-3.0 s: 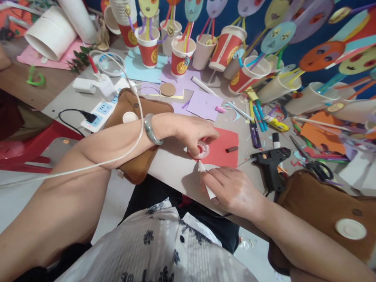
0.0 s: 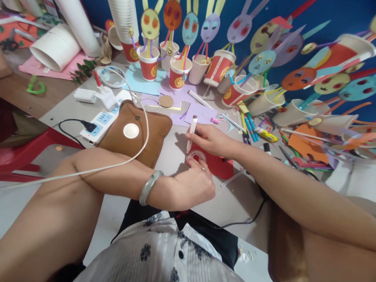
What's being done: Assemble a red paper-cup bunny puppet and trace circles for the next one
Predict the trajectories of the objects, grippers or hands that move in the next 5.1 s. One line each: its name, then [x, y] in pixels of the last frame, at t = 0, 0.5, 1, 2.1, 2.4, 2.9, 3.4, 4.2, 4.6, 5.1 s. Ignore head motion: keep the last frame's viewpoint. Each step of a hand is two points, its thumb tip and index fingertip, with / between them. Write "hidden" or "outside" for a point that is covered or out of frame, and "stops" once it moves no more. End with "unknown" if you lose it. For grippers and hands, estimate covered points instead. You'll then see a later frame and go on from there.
white marker pen: [192, 133] [198, 133] [212, 136] [234, 167] [231, 180] [226, 183] [305, 175] [222, 174] [221, 176] [236, 160]
clear tape roll: [196, 160] [196, 159] [195, 159] hidden hidden hidden hidden [216, 117] [216, 112] [217, 135]
brown marker cap: [227, 158] [227, 158] [227, 158] [227, 158] [227, 158] [227, 158] [227, 158] [227, 158] [227, 158] [218, 156]
left hand: [199, 174]/[206, 166] [198, 172]/[205, 164] [195, 170]/[203, 166] [202, 163]/[199, 168] [205, 164]/[198, 169] [204, 165]/[199, 170] [200, 160]/[197, 165] [215, 128]/[223, 113] [219, 110]/[220, 111] [228, 131]/[212, 139]
right hand: [183, 134]/[188, 140] [189, 134]/[194, 140] [203, 135]/[206, 143] [219, 163]/[223, 169] [215, 173]/[219, 179] [211, 178]/[214, 181] [284, 170]/[264, 151] [221, 181]/[207, 176] [221, 183]/[207, 178] [227, 172]/[218, 159]

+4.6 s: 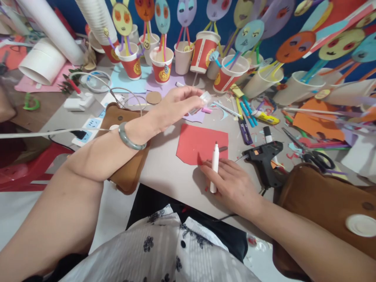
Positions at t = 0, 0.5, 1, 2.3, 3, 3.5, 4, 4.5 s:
white marker pen: [214, 168] [229, 149] [248, 134] [246, 142] [293, 138] [292, 137] [293, 137] [269, 139]
clear tape roll: [200, 102] [203, 126] [202, 139] [211, 152] [245, 135] [243, 134] [243, 134] [223, 145]
brown marker cap: [223, 149] [213, 148] hidden [226, 125] stops
left hand: [202, 99]/[205, 100] [213, 120]/[199, 131] [211, 146]/[208, 137] [211, 152]/[220, 130] [186, 104]/[201, 101] [188, 103]/[200, 103] [193, 113]/[200, 119] [190, 135]/[201, 140]
right hand: [215, 175]/[200, 171] [223, 162]/[210, 151] [228, 147]/[227, 142] [208, 161]/[231, 146] [242, 149]/[282, 145] [241, 148]/[280, 145] [240, 147]/[281, 144] [220, 156]/[255, 148]

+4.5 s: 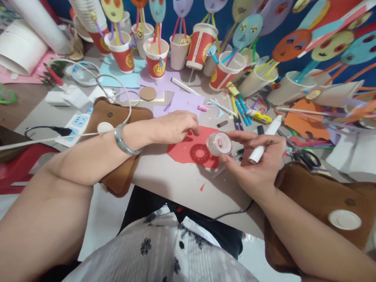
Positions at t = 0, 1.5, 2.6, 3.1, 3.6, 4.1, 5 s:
white marker pen: [266, 139] [227, 144] [224, 145] [223, 145] [223, 145] [222, 145] [220, 153]
clear tape roll: [219, 144] [197, 154] [196, 155] [196, 156] [196, 157] [196, 158] [193, 169]
left hand: [185, 133]/[196, 138] [186, 141]/[183, 147] [184, 141]/[184, 147] [183, 140]/[185, 147] [183, 141]/[186, 147] [186, 129]/[193, 133] [180, 128]/[183, 131]
right hand: [216, 155]/[251, 148] [199, 163]/[213, 156] [200, 164]/[212, 158] [199, 164]/[211, 158] [200, 166]/[211, 160] [200, 166]/[209, 159] [199, 177]/[212, 168]

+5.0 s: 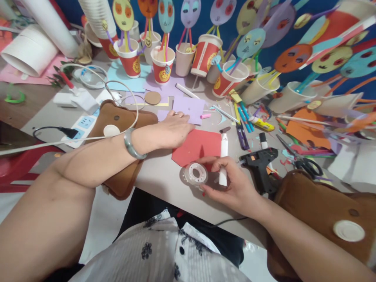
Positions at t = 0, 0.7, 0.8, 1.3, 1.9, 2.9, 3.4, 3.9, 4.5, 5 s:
white marker pen: [224, 159] [233, 146] [238, 143] [276, 136] [273, 139] [231, 151] [219, 152] [211, 154] [215, 151] [211, 157]
clear tape roll: [196, 174] [206, 156] [209, 152] [231, 135] [228, 142] [202, 163] [191, 162] [185, 164] [188, 159] [184, 164]
red paper sheet: [197, 149] [214, 131] [224, 127] [228, 130] stops
lilac paper sheet: [189, 109] [201, 116] [203, 118] [207, 156] [201, 161] [200, 147] [197, 145] [202, 147] stops
left hand: [184, 133]/[186, 136] [195, 113]/[203, 115] [200, 121]/[203, 128] [208, 169]/[202, 171] [196, 157]/[190, 156] [187, 157]/[189, 147] [188, 141]/[189, 149] [187, 146]/[187, 150] [187, 145]/[187, 151] [179, 156]/[185, 156]
right hand: [201, 182]/[215, 174] [207, 165]/[223, 156] [210, 159]/[227, 151] [229, 143]/[257, 140] [225, 149]/[255, 147] [205, 172]/[217, 164] [194, 172]/[204, 166] [191, 173]/[197, 167] [193, 168]/[205, 161] [190, 175]/[196, 169]

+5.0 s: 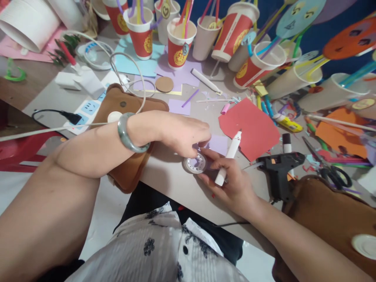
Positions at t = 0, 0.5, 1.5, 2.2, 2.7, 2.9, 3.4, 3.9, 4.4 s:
white marker pen: [229, 157] [234, 160] [237, 164] [268, 170] [249, 178] [241, 181] [230, 181] [220, 178] [221, 172]
left hand: [191, 153]/[197, 154] [195, 157]/[196, 155] [196, 151]/[195, 158] [193, 149]/[194, 156] [186, 156]/[195, 155] [188, 159]/[195, 155] [189, 159]/[194, 156] [190, 156]/[195, 156] [192, 156]/[194, 156]
right hand: [200, 174]/[209, 170] [202, 175]/[209, 172] [206, 173]/[212, 182] [219, 179]/[222, 174] unknown

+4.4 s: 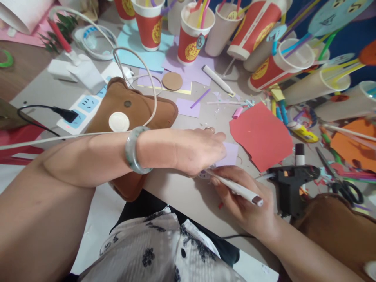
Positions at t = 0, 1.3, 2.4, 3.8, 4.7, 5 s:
white marker pen: [234, 187] [218, 199] [225, 170] [254, 176] [267, 171] [264, 171]
clear tape roll: [205, 172] [207, 170] [204, 172] [223, 164] [226, 167] [224, 168]
left hand: [199, 164]/[202, 164] [202, 160]/[202, 162] [197, 168]/[206, 165] [222, 168]/[215, 162] [207, 167]/[218, 165] [208, 164]/[216, 166]
right hand: [214, 179]/[212, 177] [221, 191]/[202, 181] [211, 170]/[210, 174] [236, 180]/[234, 176] [231, 179]/[239, 168] [232, 175]/[237, 168]

